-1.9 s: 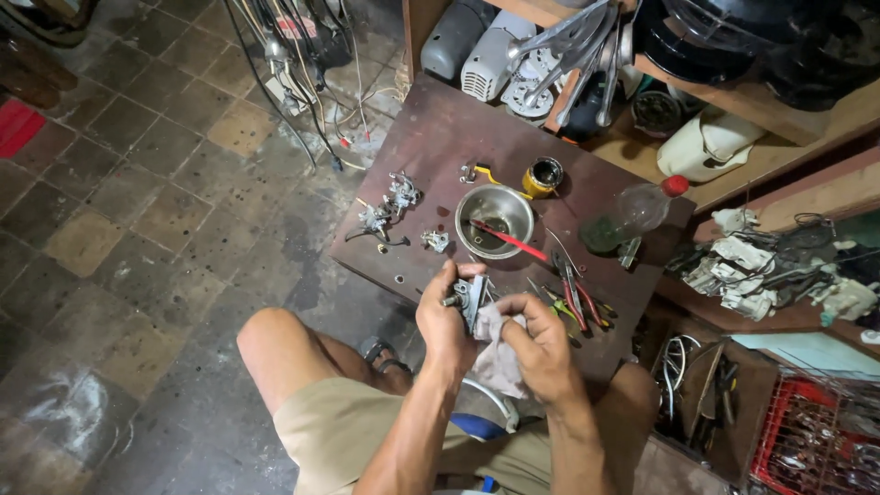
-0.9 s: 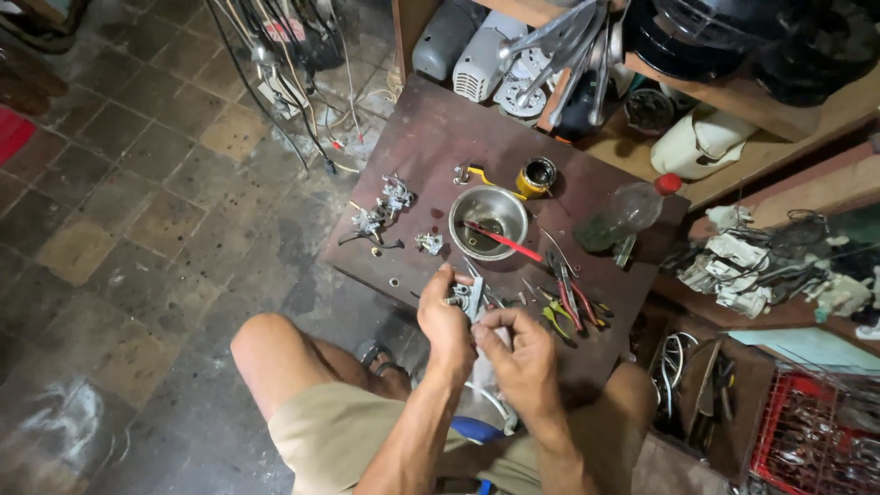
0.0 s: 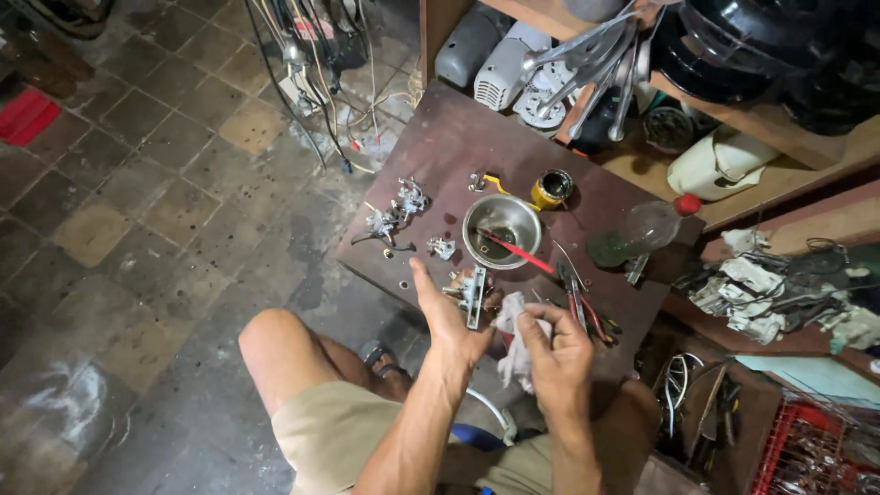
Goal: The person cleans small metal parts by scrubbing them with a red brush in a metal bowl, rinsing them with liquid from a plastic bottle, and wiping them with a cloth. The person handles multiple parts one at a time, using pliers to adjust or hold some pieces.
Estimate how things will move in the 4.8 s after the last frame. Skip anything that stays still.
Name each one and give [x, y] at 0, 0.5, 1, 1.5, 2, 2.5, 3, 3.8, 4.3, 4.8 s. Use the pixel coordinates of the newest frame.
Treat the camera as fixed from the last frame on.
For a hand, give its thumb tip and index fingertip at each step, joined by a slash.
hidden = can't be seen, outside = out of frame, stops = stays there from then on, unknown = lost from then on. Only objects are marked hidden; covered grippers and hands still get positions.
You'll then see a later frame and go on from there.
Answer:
pale cleaning cloth: [517, 341] [514, 359] [562, 335] [536, 331] [496, 335] [520, 345] [538, 329] [516, 343] [517, 346] [529, 353]
gray metal valve part with flat bracket: [472, 296] [492, 300] [485, 297] [492, 314] [476, 299] [468, 303] [481, 317] [409, 273] stops
left hand: [411, 258]/[465, 284] [484, 269]/[476, 306] [452, 261]/[497, 278] [483, 274]/[509, 294] [452, 272]/[482, 278] [427, 279]/[470, 283] [467, 272]/[502, 274] [415, 277]/[403, 269] [423, 274]/[406, 269] [421, 283]/[395, 268]
right hand: [522, 318]/[525, 312] [501, 323]/[503, 315] [588, 319]/[595, 304] [521, 331]/[525, 310] [504, 328]/[512, 324] [523, 321]/[533, 304] [492, 322]/[495, 290] [533, 326]/[538, 312] [534, 323]/[541, 314] [552, 326]/[554, 318]

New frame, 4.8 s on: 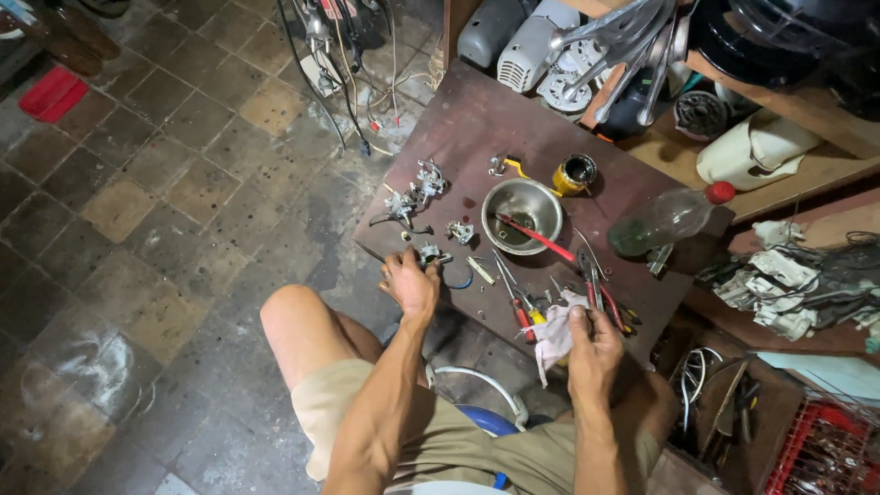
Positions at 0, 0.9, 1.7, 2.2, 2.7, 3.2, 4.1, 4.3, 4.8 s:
pale cleaning cloth: [554, 334] [586, 317] [575, 284] [596, 283] stops
metal valve assembly with tube and white piece: [461, 231] [461, 231] [461, 230] [463, 225] [487, 216] [511, 229] [498, 229] [501, 231] [515, 232]
red brush: [538, 237] [538, 237] [538, 237] [518, 222] [525, 221] [537, 228] [570, 217] [551, 222] [555, 192]
left hand: [438, 266]/[412, 250] [540, 314]/[541, 282] [484, 230]/[459, 242] [478, 234]/[459, 222] [491, 230]/[480, 218] [524, 241]/[511, 232] [496, 233]/[491, 232] [490, 227]/[492, 241] [500, 225]/[505, 245]
right hand: [571, 313]/[573, 305] [561, 272]/[550, 275] [560, 271]/[575, 259] [530, 242]/[532, 235] [536, 236]/[540, 234] [540, 254]/[534, 249] [557, 241]/[555, 237] [541, 241]/[546, 229] [508, 245]/[516, 218]

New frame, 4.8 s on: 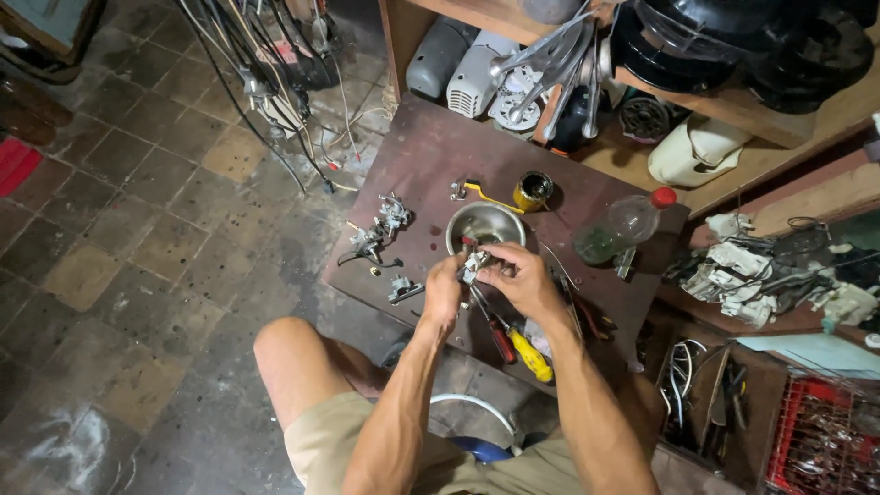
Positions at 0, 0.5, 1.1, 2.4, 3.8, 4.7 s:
metal valve assembly with tube and white piece: [474, 264] [475, 263] [481, 262] [452, 259] [458, 268] [459, 282]
thin metal wire: [557, 261] [557, 261] [557, 261] [557, 261] [570, 251] [506, 279]
left hand: [463, 255]/[471, 274] [458, 252]/[469, 259] [458, 252]/[470, 261] [442, 266]/[450, 256] [453, 285]/[446, 263] [455, 289]/[462, 270]
right hand: [472, 275]/[477, 247] [475, 271]/[484, 251] [476, 268]/[493, 253] [569, 279]/[572, 265] [571, 272]/[570, 253] [551, 288]/[534, 282]

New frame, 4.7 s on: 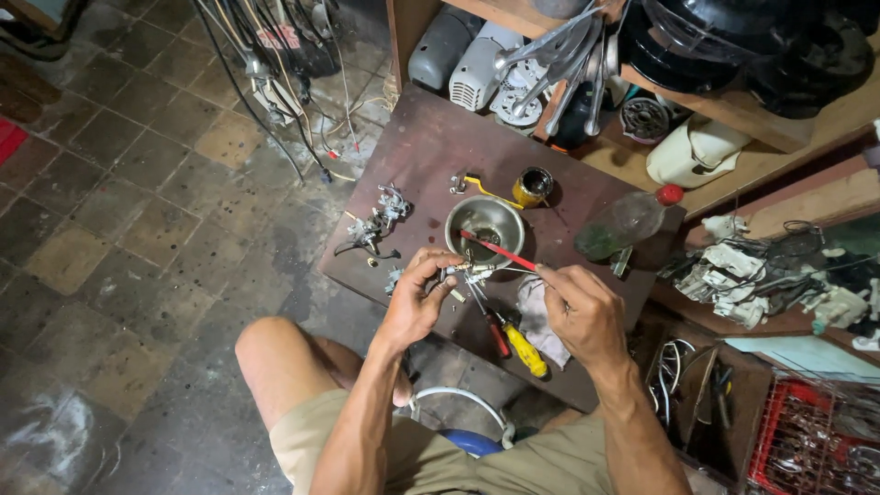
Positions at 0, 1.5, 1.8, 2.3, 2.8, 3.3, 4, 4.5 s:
pale cleaning cloth: [540, 320] [540, 320] [540, 320] [540, 320] hidden hidden [540, 315] [615, 285]
metal valve assembly with tube and white piece: [461, 272] [415, 269] [412, 253] [412, 250] [425, 252] [433, 256] [402, 296] [395, 305]
thin metal wire: [512, 269] [553, 281] [557, 288] [557, 269] [458, 269] [474, 265] hidden hidden
left hand: [457, 279]/[464, 260] [416, 270]/[413, 252] [413, 254]/[399, 214] [413, 252]/[399, 211] [425, 254]/[411, 215] [435, 254]/[430, 227] [392, 304]/[385, 285] [386, 310]/[381, 293]
right hand: [553, 281]/[536, 275] [565, 298]/[559, 290] [563, 305]/[558, 297] [571, 289]/[570, 276] [489, 278]/[476, 273] [515, 282]/[503, 280] [540, 320]/[553, 292] [621, 299]/[625, 282]

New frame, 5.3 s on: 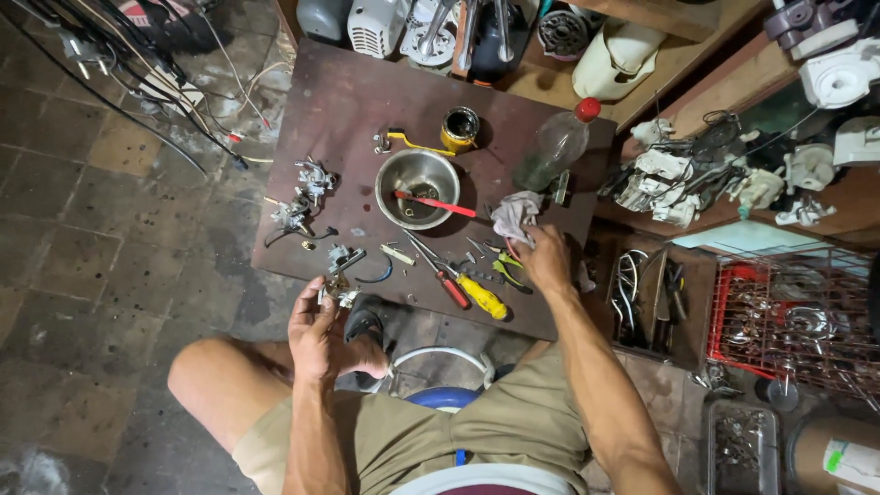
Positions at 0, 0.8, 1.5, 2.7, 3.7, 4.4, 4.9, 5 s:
pale cleaning cloth: [517, 216] [564, 144] stops
metal valve assembly with tube and white piece: [335, 290] [339, 290] [341, 293] [349, 287] [411, 302] [398, 277] stops
thin metal wire: hidden hidden hidden [488, 209] [425, 273] [414, 284] [396, 296] [395, 296]
red-handled pliers: [513, 240] [513, 240] [516, 216] [478, 245] stops
left hand: [329, 299]/[320, 284] [332, 298]/[322, 283] [333, 301]/[324, 285] [343, 289]/[336, 271] [415, 270]/[418, 271] [372, 254]/[385, 252] stops
right hand: [514, 245]/[522, 230] [571, 183]/[588, 178] [538, 237]/[536, 209] [496, 223]/[495, 222] [434, 272]/[438, 263] [429, 287]/[440, 293] [399, 296]/[412, 303] [398, 296]/[409, 302]

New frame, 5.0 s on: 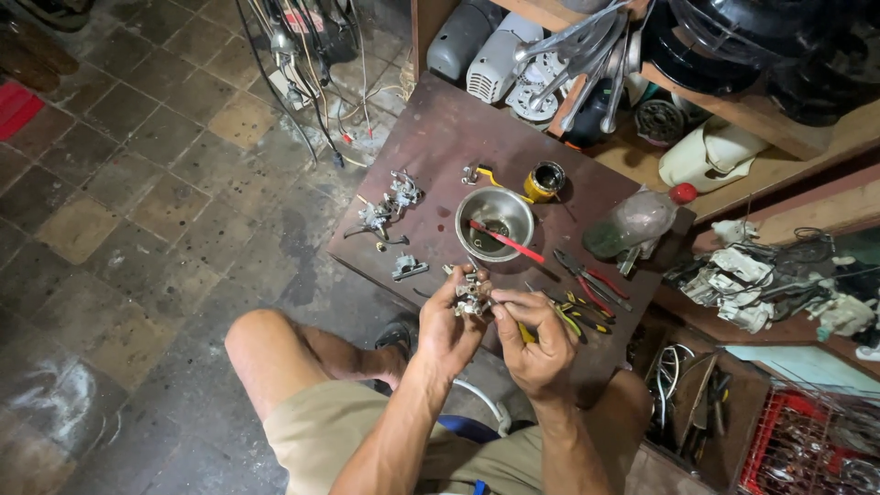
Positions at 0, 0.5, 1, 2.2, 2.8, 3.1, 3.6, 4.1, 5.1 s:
metal valve assembly with tube and white piece: [472, 294] [474, 300] [480, 302] [522, 321] [535, 302] stops
left hand: [458, 268]/[470, 267] [461, 272]/[475, 270] [467, 274]/[483, 269] [504, 318]/[514, 304] [506, 297]/[521, 299] [516, 315]/[526, 296] [521, 324]/[526, 289] [517, 321]/[528, 292] [514, 321]/[527, 296]
right hand: [496, 303]/[502, 312] [483, 306]/[487, 314] [496, 305]/[497, 316] [556, 319]/[554, 324] [568, 309]/[562, 303] [583, 306]/[575, 295] [577, 301]/[582, 283] [567, 301]/[581, 297] [575, 299]/[579, 291]

